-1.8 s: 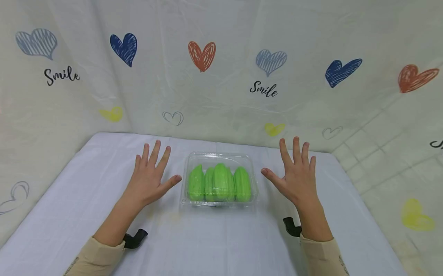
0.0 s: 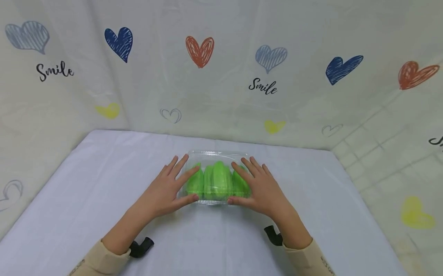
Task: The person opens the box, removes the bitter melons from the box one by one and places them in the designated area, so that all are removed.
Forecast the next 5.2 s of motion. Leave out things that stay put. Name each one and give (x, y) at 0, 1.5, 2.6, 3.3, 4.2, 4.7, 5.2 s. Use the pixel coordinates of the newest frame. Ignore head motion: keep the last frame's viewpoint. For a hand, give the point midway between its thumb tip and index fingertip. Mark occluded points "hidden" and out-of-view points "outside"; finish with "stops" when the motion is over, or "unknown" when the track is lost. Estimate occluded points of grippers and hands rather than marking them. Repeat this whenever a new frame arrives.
left hand: (204, 183) (192, 174) (191, 175) (190, 176) (192, 183) (197, 182) (196, 181)
right hand: (236, 183) (238, 188) (234, 193) (236, 187) (235, 190) (234, 186) (234, 185)

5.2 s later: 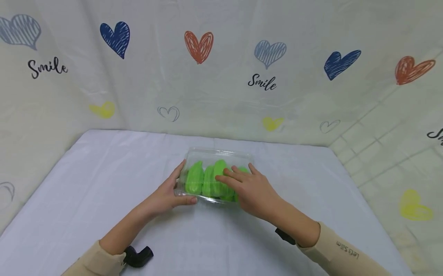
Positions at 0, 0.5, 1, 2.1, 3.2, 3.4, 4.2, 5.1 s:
clear plastic clamshell box: (218, 176) (219, 173) (219, 171) (220, 163) (220, 164) (220, 165) (219, 168) (221, 169)
right hand: (235, 182) (246, 162) (252, 142) (266, 140) (262, 144) (261, 146) (256, 152) (226, 173)

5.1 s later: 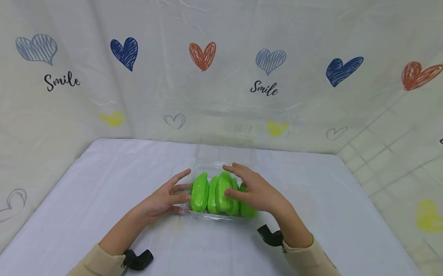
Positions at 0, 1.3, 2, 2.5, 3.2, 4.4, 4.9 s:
green bitter melon: (224, 191) (227, 190) (234, 182) (245, 173) (261, 164) (270, 165) (268, 168)
right hand: (229, 180) (225, 190) (233, 181) (245, 172) (263, 162) (274, 161) (271, 165)

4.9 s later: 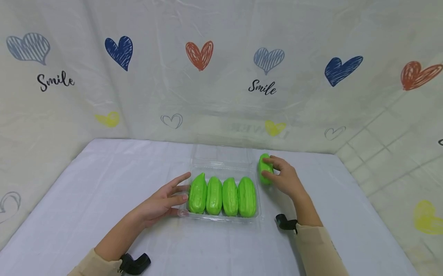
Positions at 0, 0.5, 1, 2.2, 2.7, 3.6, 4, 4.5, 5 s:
right hand: (269, 166) (268, 168) (269, 171) (271, 166) (264, 166) (251, 176) (249, 179) (248, 182) unknown

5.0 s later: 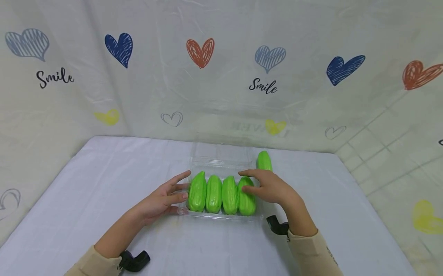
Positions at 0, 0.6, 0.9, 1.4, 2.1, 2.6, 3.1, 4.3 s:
green bitter melon: (247, 195) (247, 195) (247, 194) (246, 195) (247, 196) (248, 196) (247, 195) (245, 176)

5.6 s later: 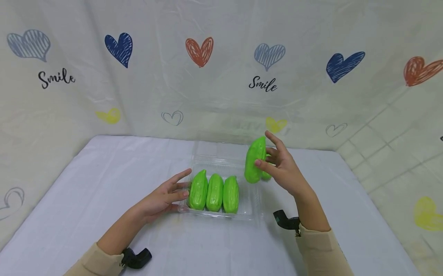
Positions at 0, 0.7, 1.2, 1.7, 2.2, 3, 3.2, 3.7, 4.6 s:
green bitter melon: (255, 160) (262, 157) (265, 159) (265, 155) (264, 154) (271, 155) (273, 155) (275, 155) (282, 157)
right hand: (267, 148) (274, 146) (280, 148) (276, 145) (275, 146) (280, 146) (282, 147) (285, 147) (292, 149)

